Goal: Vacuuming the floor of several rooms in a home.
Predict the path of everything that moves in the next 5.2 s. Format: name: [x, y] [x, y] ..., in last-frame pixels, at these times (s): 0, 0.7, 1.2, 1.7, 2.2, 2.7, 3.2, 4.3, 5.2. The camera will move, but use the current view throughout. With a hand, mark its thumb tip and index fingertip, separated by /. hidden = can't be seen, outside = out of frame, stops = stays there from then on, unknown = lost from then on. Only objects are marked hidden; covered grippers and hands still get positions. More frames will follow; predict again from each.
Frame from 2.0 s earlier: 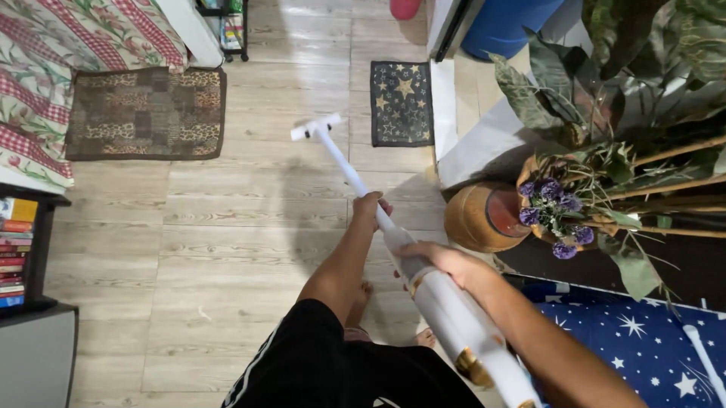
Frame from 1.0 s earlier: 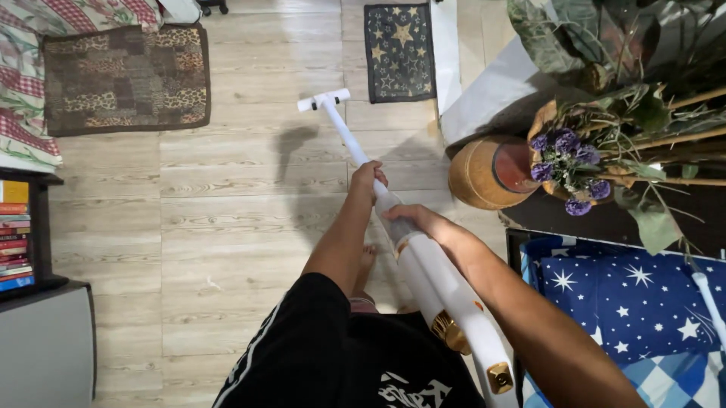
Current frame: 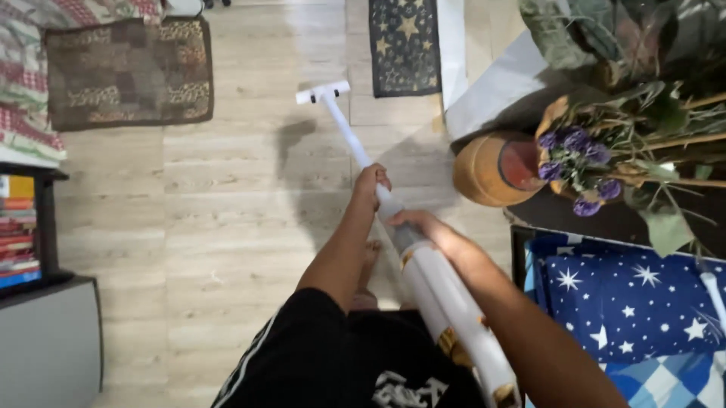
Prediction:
white and gold stick vacuum: [413, 247] [412, 244] [409, 223] [375, 176] [367, 170] [372, 177] [375, 173] [320, 41] outside
left hand: [380, 169]/[373, 177] [387, 161]/[377, 167] [400, 163]/[404, 173] [368, 138]/[372, 145] [354, 134]/[362, 141] [357, 165]/[376, 172] [361, 171]/[376, 182] [316, 61]/[335, 78] outside
right hand: [392, 224]/[393, 239] [401, 213]/[396, 231] [426, 209]/[411, 228] [462, 240]/[428, 269] [402, 220]/[383, 233] [387, 220]/[377, 235] [392, 205]/[379, 219] [298, 35]/[302, 64] outside

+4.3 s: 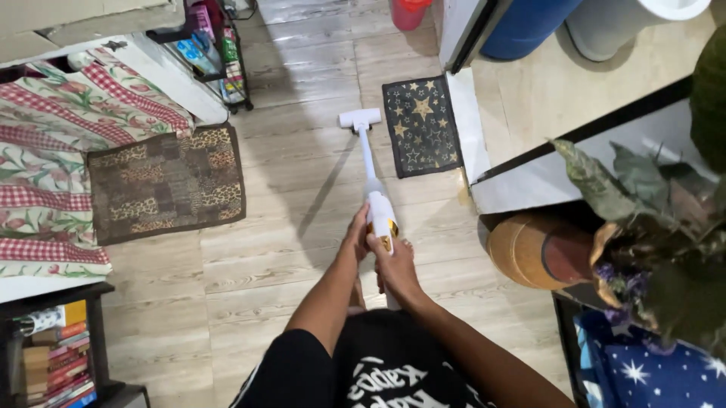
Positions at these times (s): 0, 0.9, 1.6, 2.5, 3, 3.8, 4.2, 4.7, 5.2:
white and gold stick vacuum: [378, 204] [363, 53] [349, 23] [387, 99] [367, 139] [273, 16] outside outside outside
left hand: [368, 203]/[385, 211] [355, 67]/[371, 82] [343, 42]/[359, 56] [374, 109]/[391, 123] [356, 151]/[373, 156] [281, 43]/[300, 62] [280, 0]/[301, 18] outside outside
right hand: [373, 238]/[376, 256] [357, 43]/[353, 68] [340, 8]/[338, 35] [395, 101]/[393, 129] [377, 150]/[376, 175] outside/[254, 26] outside outside outside

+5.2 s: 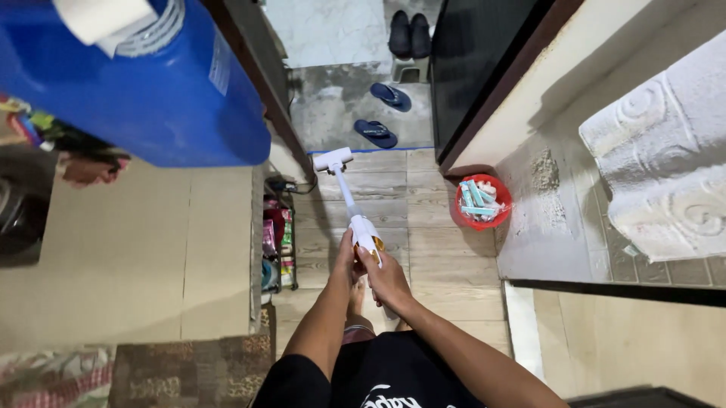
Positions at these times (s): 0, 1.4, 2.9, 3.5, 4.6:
white and gold stick vacuum: [362, 228] [383, 371] [470, 357] outside [440, 387]
left hand: [350, 228]/[370, 237] [368, 360]/[375, 355] [453, 348]/[463, 332] [456, 406]/[456, 397] [417, 364]/[437, 361]
right hand: [364, 247]/[363, 267] outside [534, 402]/[547, 407] outside outside

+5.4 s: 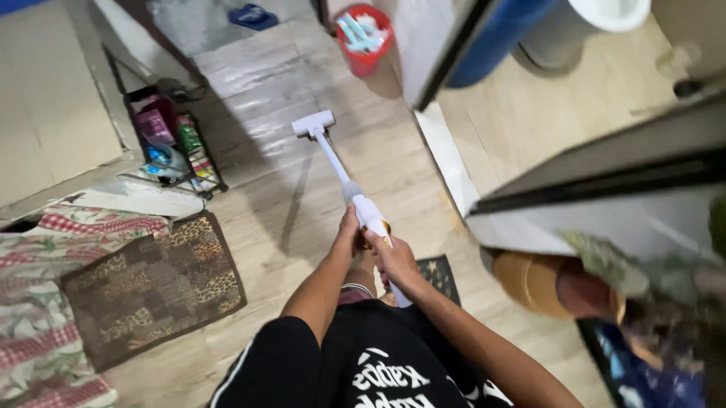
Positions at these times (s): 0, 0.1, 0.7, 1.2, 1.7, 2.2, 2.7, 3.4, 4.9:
white and gold stick vacuum: [362, 205] [373, 227] [382, 262] [326, 195] [314, 179] [360, 250] [376, 253] [372, 148] [374, 245]
left hand: [353, 202]/[368, 211] [361, 217]/[374, 224] [375, 251]/[385, 260] [328, 210]/[333, 216] [320, 200]/[322, 207] [364, 242]/[364, 253] [380, 241]/[381, 256] [374, 145]/[381, 166] [374, 228]/[387, 240]
right hand: [373, 234]/[377, 254] [384, 259]/[387, 278] [380, 305]/[373, 324] [326, 216]/[319, 237] [317, 199]/[309, 224] [354, 293]/[345, 314] [375, 296]/[367, 317] [367, 159]/[363, 184] [363, 279]/[358, 299]

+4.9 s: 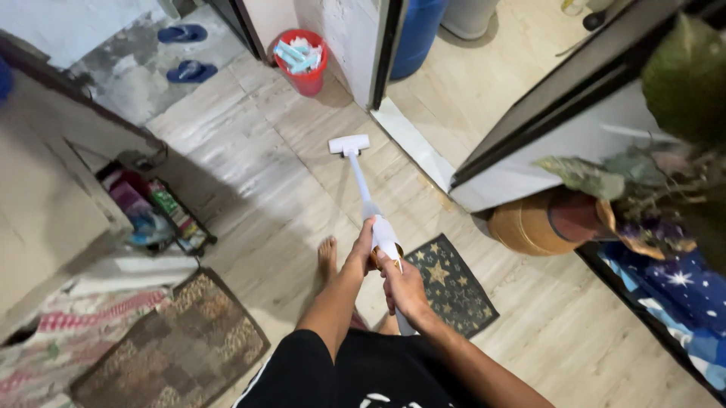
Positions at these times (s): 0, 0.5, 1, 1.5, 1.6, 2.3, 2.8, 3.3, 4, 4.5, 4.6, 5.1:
white and gold stick vacuum: [379, 227] [335, 144] [297, 140] [263, 105] [264, 104] [325, 161] [370, 219] [320, 191] [243, 110] [244, 75] [245, 67] [263, 99]
left hand: [372, 215]/[387, 224] [337, 145]/[353, 162] [299, 143]/[320, 156] [267, 115]/[288, 130] [268, 115]/[288, 130] [321, 163]/[339, 178] [357, 217]/[374, 217] [314, 196]/[334, 201] [251, 130]/[276, 143] [246, 93]/[273, 109] [242, 85]/[272, 103] [257, 89]/[272, 103]
right hand: [381, 253]/[382, 274] [330, 147]/[331, 174] [290, 138]/[300, 164] [247, 96]/[258, 121] [249, 94]/[260, 119] [317, 166]/[321, 189] [382, 242]/[388, 263] [329, 206]/[334, 225] [238, 110]/[246, 132] [238, 67]/[249, 91] [239, 60]/[250, 84] [276, 94]/[279, 112]

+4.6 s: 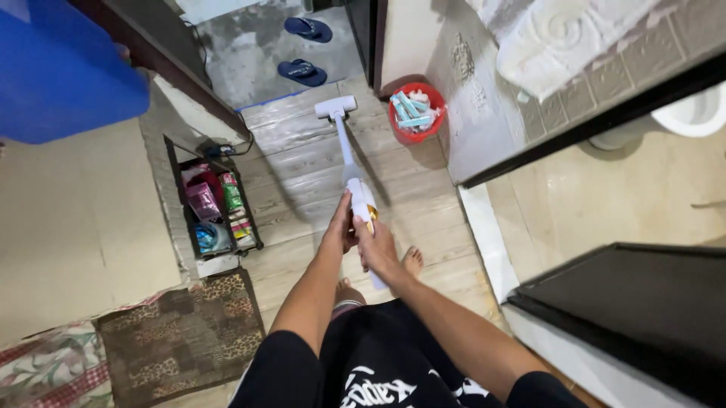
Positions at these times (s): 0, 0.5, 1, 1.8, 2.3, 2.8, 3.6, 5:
white and gold stick vacuum: [357, 189] [359, 190] [341, 173] [348, 144] [361, 162] [360, 173] [356, 187] [337, 188]
red trash bin: [416, 112] [416, 112] [416, 112] [416, 112] [416, 112] [414, 119] [419, 139] [424, 173]
left hand: [346, 189]/[366, 208] [357, 182]/[365, 193] [337, 157]/[348, 174] [341, 129]/[354, 143] [355, 142]/[363, 160] [353, 150]/[363, 164] [349, 164]/[357, 180] [331, 168]/[341, 186]
right hand: [356, 217]/[356, 235] [376, 219]/[370, 234] [395, 123]/[392, 139] [408, 121]/[407, 129] [413, 124]/[417, 131] [423, 130]/[427, 134] [429, 156]/[432, 156] [380, 160]/[390, 163]

